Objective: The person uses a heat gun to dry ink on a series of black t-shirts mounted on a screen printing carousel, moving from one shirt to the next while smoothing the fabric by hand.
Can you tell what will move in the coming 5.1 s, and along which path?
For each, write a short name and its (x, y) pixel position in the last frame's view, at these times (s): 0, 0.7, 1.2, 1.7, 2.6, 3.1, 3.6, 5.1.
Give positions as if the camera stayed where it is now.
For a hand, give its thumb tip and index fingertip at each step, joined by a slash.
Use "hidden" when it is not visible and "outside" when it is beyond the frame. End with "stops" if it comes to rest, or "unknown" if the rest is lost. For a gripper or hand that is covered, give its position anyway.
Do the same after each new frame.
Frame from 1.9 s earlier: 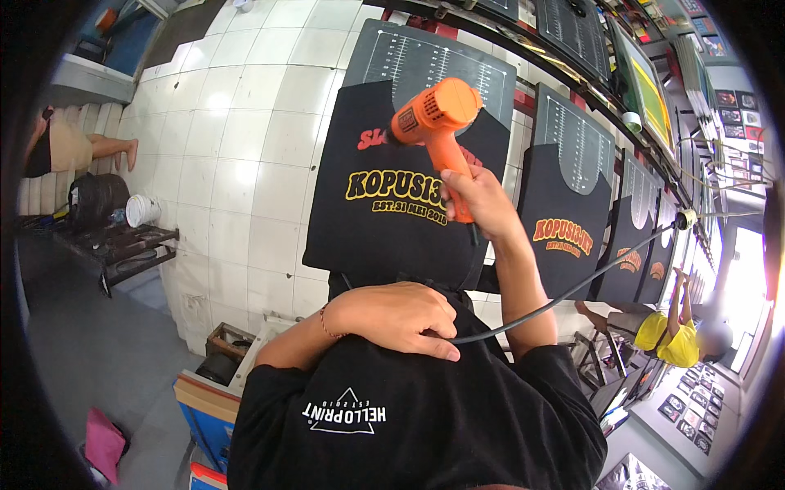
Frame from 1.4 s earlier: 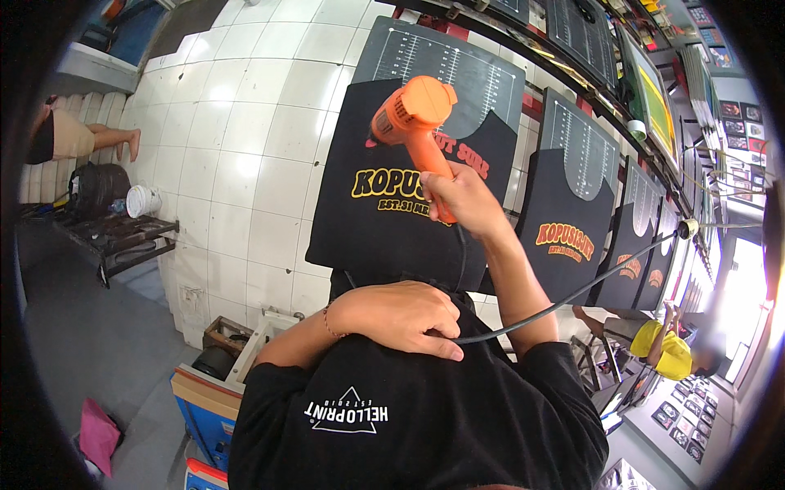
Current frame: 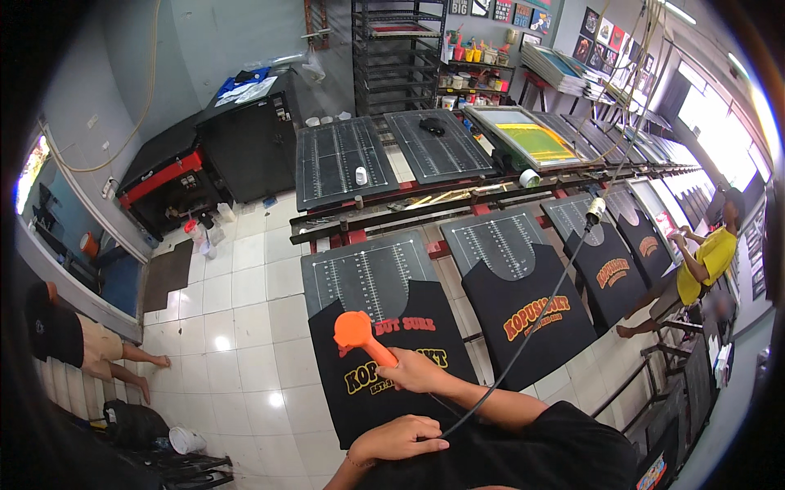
orange heat gun: (361, 338) (385, 331) (381, 333) (365, 330) (488, 313) (589, 326) (633, 320) (633, 278)
black power cord: (488, 394) (489, 368) (484, 361) (485, 400) (474, 414) (505, 396) (479, 360) (479, 359)
left hand: (447, 445)/(429, 444) (436, 432)/(427, 434) (427, 431)/(412, 439) (445, 451)/(428, 455) (435, 459)/(415, 462) (474, 435)/(455, 447) (465, 393)/(459, 407) (462, 394)/(463, 407)
right hand: (377, 369)/(384, 365) (398, 367)/(401, 369) (398, 365)/(399, 367) (389, 353)/(395, 357) (493, 343)/(489, 336) (599, 356)/(581, 344) (642, 347)/(625, 337) (642, 304)/(630, 300)

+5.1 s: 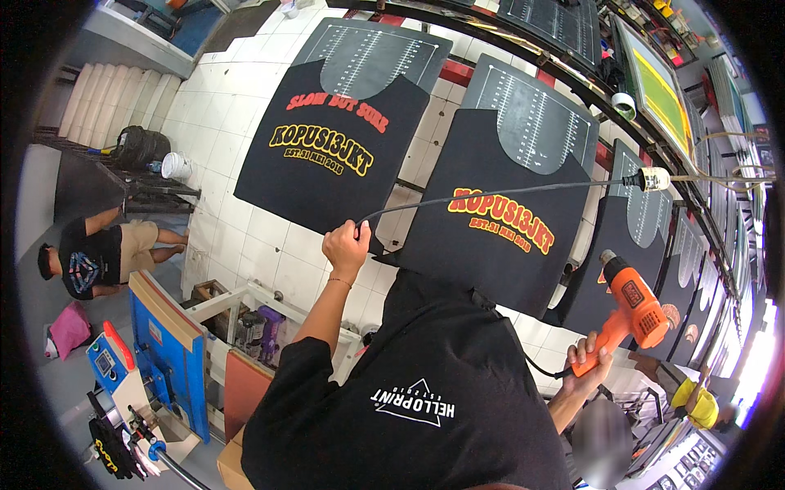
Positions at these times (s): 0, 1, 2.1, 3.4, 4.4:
orange heat gun: (629, 309) (623, 311) (619, 306) (643, 279) (645, 277)
black power cord: (411, 206) (417, 206) (424, 202) (487, 220) (486, 223)
left hand: (364, 223)/(354, 238) (365, 223)/(355, 238) (363, 223)/(353, 236) (422, 259)/(411, 249) (426, 263)/(413, 249)
right hand: (605, 347)/(603, 326) (596, 352)/(595, 330) (595, 350)/(591, 332) (641, 308)/(635, 314) (642, 307)/(638, 312)

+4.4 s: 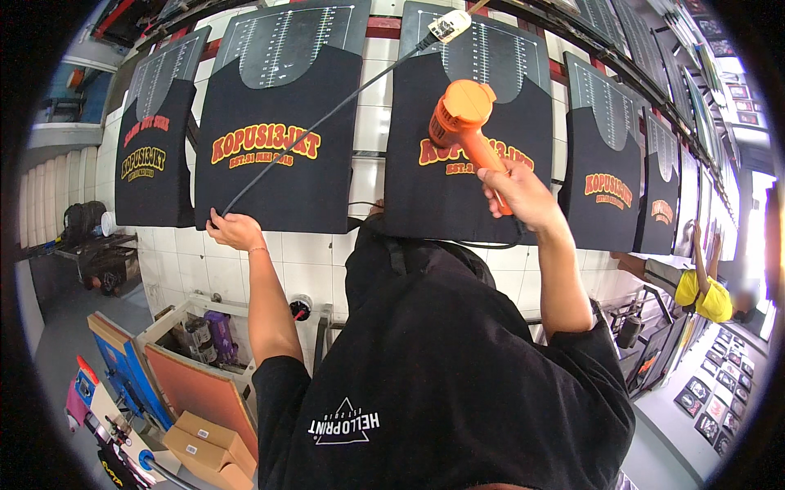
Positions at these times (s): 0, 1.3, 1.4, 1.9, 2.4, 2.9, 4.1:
orange heat gun: (465, 126) (490, 133) (493, 132) (510, 129) (520, 128) (532, 128) (556, 142)
black power cord: (280, 157) (273, 168) (272, 169) (286, 153) (299, 159) (314, 159) (344, 166)
left hand: (224, 217)/(212, 209) (227, 216)/(214, 210) (227, 217)/(214, 211) (227, 212)/(212, 212) (239, 216)/(219, 213) (253, 215)/(231, 214) (291, 230)/(259, 198)
right hand: (482, 171)/(485, 183) (512, 173)/(509, 178) (514, 172)/(511, 178) (520, 172)/(516, 180) (518, 170)/(516, 182) (539, 169)/(533, 178) (556, 181)/(551, 191)

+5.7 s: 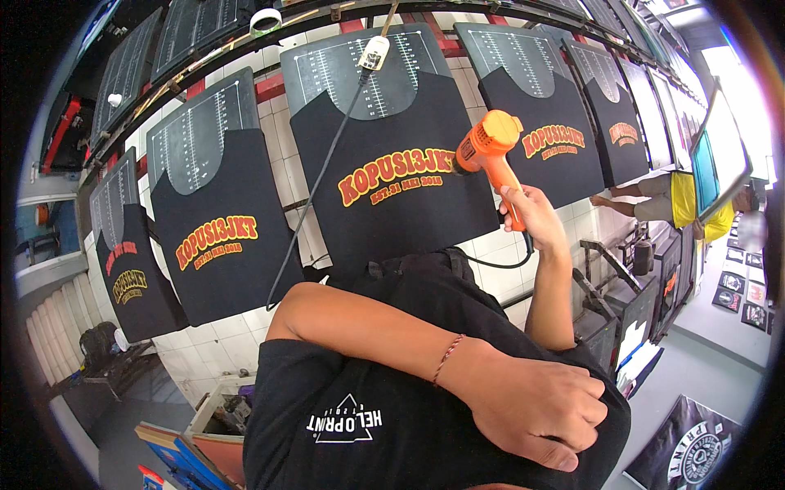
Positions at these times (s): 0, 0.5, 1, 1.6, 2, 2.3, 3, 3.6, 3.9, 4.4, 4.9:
orange heat gun: (492, 149) (475, 170) (466, 168) (424, 173) (401, 179) (392, 184) (410, 158) (477, 167) (371, 198) (163, 294) (114, 280)
black power cord: (300, 220) (300, 220) (276, 212) (252, 214) (257, 217) (254, 222) (254, 223) (244, 231) (207, 292) (130, 429) (105, 385)
left hand: (570, 464)/(549, 449) (341, 183)/(326, 171) (265, 264)/(264, 273) (253, 271)/(255, 280) (252, 270)/(254, 279) (253, 271)/(254, 279) (253, 267)/(256, 275) (247, 283)/(253, 290) (207, 328)/(218, 336) (154, 428)/(158, 429) (123, 399)/(124, 392)
right hand: (502, 187)/(500, 196) (489, 209)/(486, 217) (482, 206)/(477, 214) (450, 215)/(450, 221) (428, 222)/(433, 227) (424, 221)/(429, 227) (437, 196)/(438, 201) (489, 221)/(475, 196) (402, 259)/(378, 225) (190, 333)/(186, 311) (127, 310)/(130, 300)

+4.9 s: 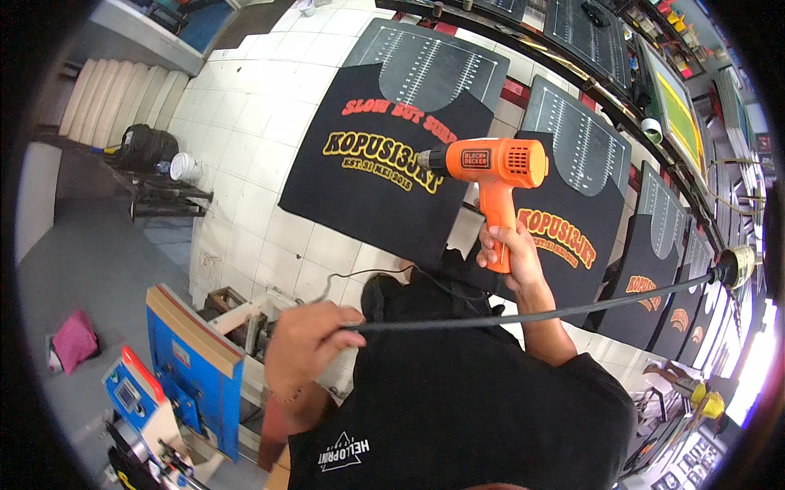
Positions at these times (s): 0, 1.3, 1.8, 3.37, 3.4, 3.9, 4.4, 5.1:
orange heat gun: (493, 171) (482, 168) (478, 163) (440, 125) (440, 125) (441, 122) (434, 118) (427, 116)
black power cord: (442, 325) (455, 341) (458, 342) (485, 343) stops
left hand: (368, 341)/(353, 321) (333, 259)/(347, 244) (337, 253)/(351, 240) (333, 250)/(354, 239) (333, 250)/(354, 239) (336, 247)/(355, 236) (336, 247)/(352, 235) (328, 254)/(349, 240)
right hand: (492, 225)/(482, 212) (444, 207)/(452, 198) (443, 199)/(451, 194) (406, 162)/(417, 156) (405, 162)/(417, 155) (408, 160)/(418, 155) (401, 158)/(409, 155) (393, 158)/(402, 151)

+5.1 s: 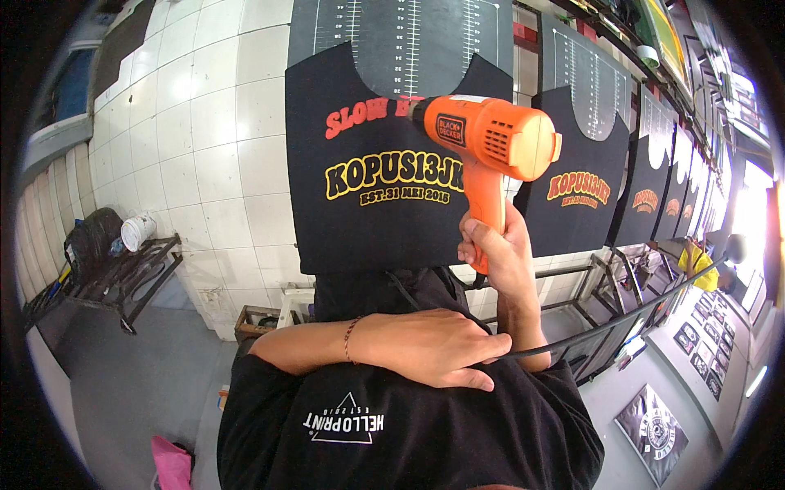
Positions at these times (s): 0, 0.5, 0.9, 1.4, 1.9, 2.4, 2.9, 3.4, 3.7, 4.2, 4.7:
orange heat gun: (486, 145) (449, 144) (410, 150) (498, 180) (606, 267) (605, 268) (608, 270) (613, 280) (611, 277) (557, 252) (521, 255)
black power cord: (570, 341) (565, 348) (565, 352) (540, 343) (530, 380) stops
left hand: (488, 390)/(481, 354) (483, 396)/(476, 361) (482, 401)/(485, 365) (475, 382)/(494, 346) (349, 151)/(318, 119) (359, 167)/(336, 130) (358, 159)/(336, 119) (264, 159)/(262, 154) (295, 287)/(288, 294) (302, 368)/(304, 351) (302, 352)/(306, 340)
right hand: (470, 224)/(464, 199) (448, 229)/(441, 203) (413, 239)/(409, 211) (484, 264)/(474, 224) (582, 334)/(577, 279) (580, 331)/(577, 281) (580, 333)/(578, 281) (583, 339)/(583, 289) (579, 336)/(581, 285) (534, 319)/(526, 276) (495, 321)/(492, 286)

